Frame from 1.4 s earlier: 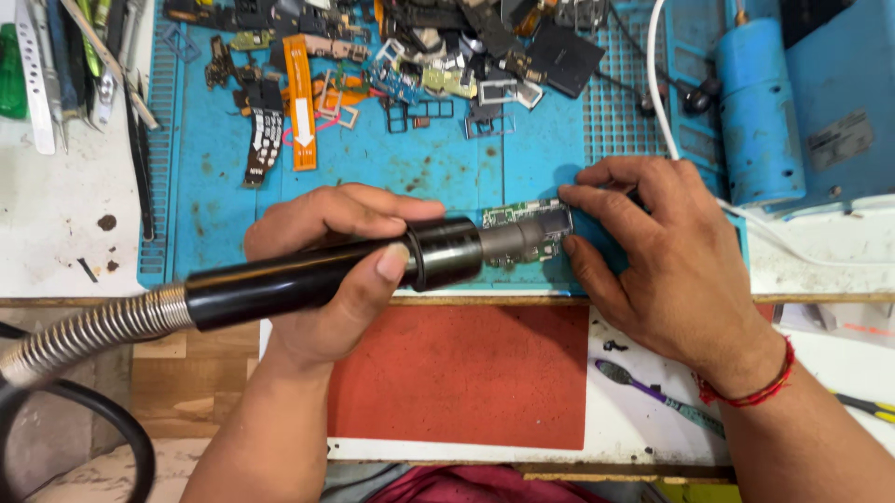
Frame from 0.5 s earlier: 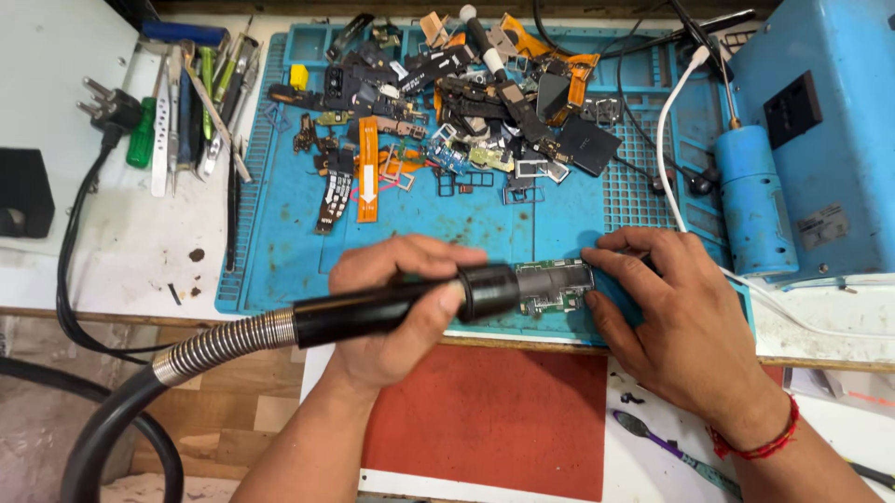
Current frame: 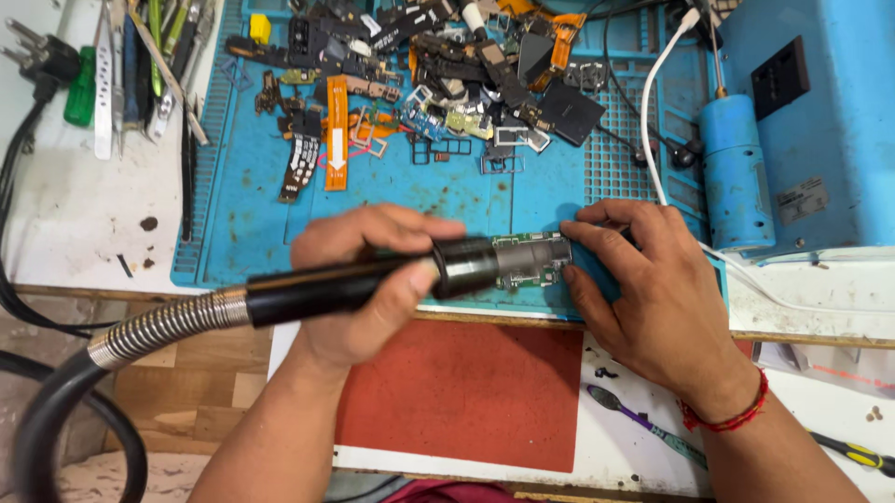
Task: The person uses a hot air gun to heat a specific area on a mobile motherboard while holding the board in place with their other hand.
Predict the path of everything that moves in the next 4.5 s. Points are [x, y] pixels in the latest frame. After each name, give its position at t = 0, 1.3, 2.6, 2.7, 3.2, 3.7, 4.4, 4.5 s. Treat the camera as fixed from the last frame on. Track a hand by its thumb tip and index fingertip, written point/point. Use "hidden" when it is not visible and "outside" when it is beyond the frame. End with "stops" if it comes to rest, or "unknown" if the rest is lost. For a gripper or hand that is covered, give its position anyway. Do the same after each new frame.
black hot air gun with metal nozzle: [371, 284] [349, 281] [340, 296] [354, 280] [366, 283] [367, 289] [360, 287] [356, 281]
left hand: [429, 267]/[418, 256] [407, 265]/[399, 266] [412, 267]/[403, 260] [417, 260]/[407, 251] [426, 269]/[410, 262] [429, 272]/[415, 263] [416, 267]/[406, 264] [410, 265]/[401, 255]

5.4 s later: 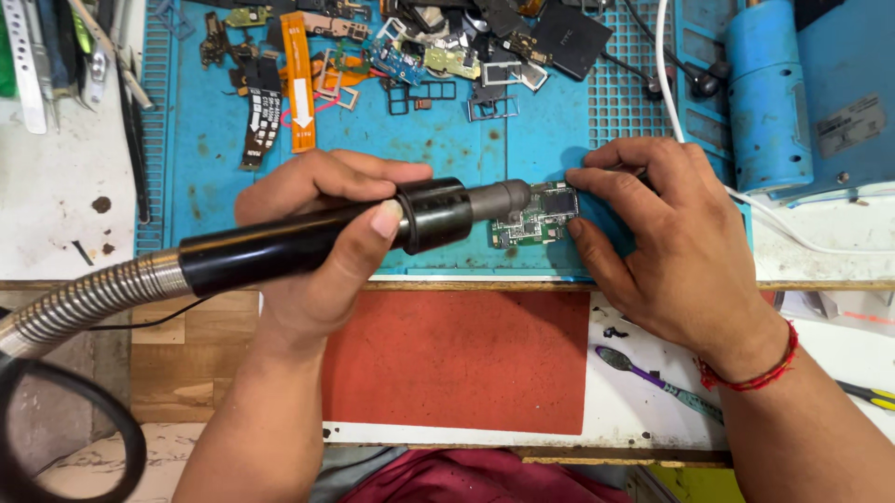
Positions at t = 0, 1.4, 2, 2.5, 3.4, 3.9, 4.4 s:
left hand: [397, 220]/[388, 212] [411, 220]/[393, 214] [404, 218]/[390, 208] [413, 221]/[394, 205] [417, 230]/[398, 214] [404, 218]/[386, 209] [397, 227]/[384, 216]

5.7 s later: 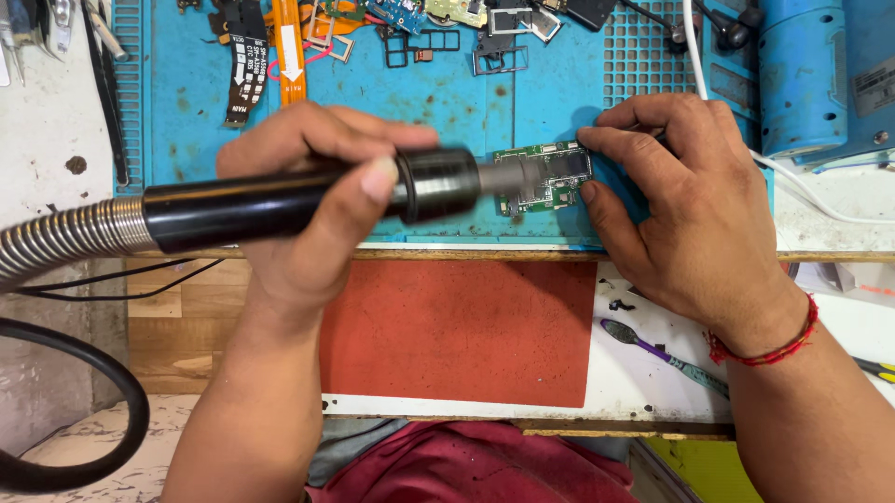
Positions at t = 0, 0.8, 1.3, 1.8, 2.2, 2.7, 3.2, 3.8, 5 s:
left hand: [384, 164]/[376, 168] [384, 168]/[373, 167] [381, 171]/[371, 170] [377, 162]/[373, 162] [393, 177]/[383, 178] [374, 170]/[370, 178] [376, 168]/[369, 178] [365, 161]/[366, 167] [390, 175]/[381, 177]

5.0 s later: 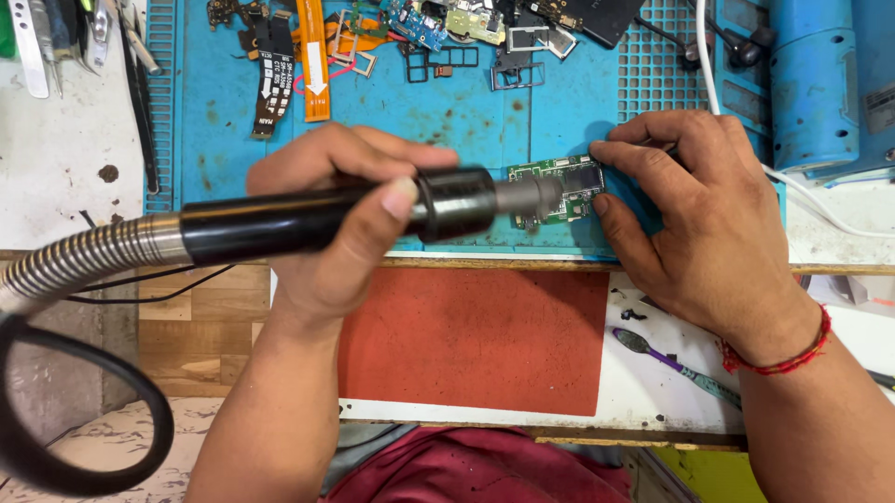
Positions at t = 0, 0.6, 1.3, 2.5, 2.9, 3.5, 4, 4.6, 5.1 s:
black hot air gun with metal nozzle: [338, 218] [335, 217] [319, 207] [320, 206] [330, 207] [337, 210] [345, 219] [338, 210] [344, 221]
left hand: [408, 185]/[398, 187] [399, 182]/[388, 188] [390, 172]/[383, 183] [386, 172]/[383, 176] [392, 172]/[385, 177] [412, 184]/[399, 180] [414, 187]/[403, 188] [411, 180]/[400, 182] [415, 195]/[403, 184]

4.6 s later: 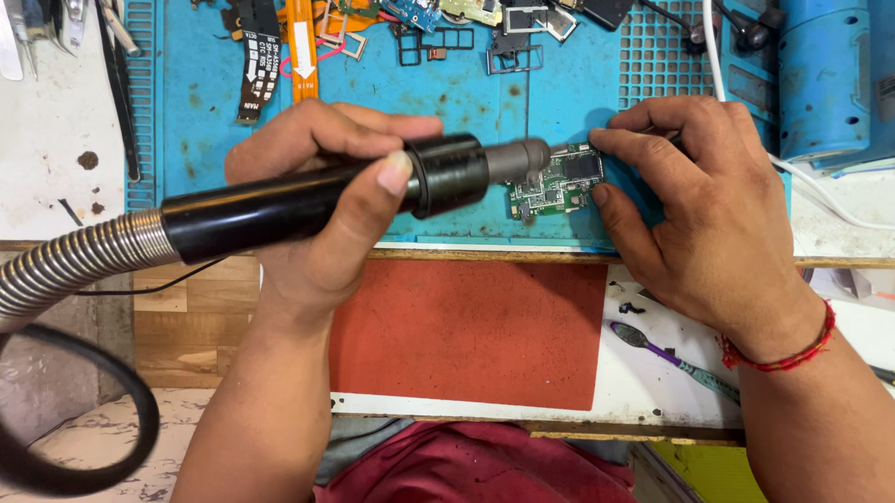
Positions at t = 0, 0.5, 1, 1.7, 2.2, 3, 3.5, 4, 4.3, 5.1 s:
black hot air gun with metal nozzle: [326, 200] [332, 212] [338, 215] [340, 212] [332, 204] [342, 222] [343, 216] [340, 214] [342, 224] [335, 206]
left hand: [402, 168]/[391, 170] [406, 184]/[395, 172] [411, 184]/[399, 172] [416, 177]/[397, 163] [409, 173]/[393, 164] [419, 189]/[401, 177] [422, 191]/[401, 180] [421, 188]/[402, 176] [417, 192]/[399, 179] [415, 180]/[397, 169]

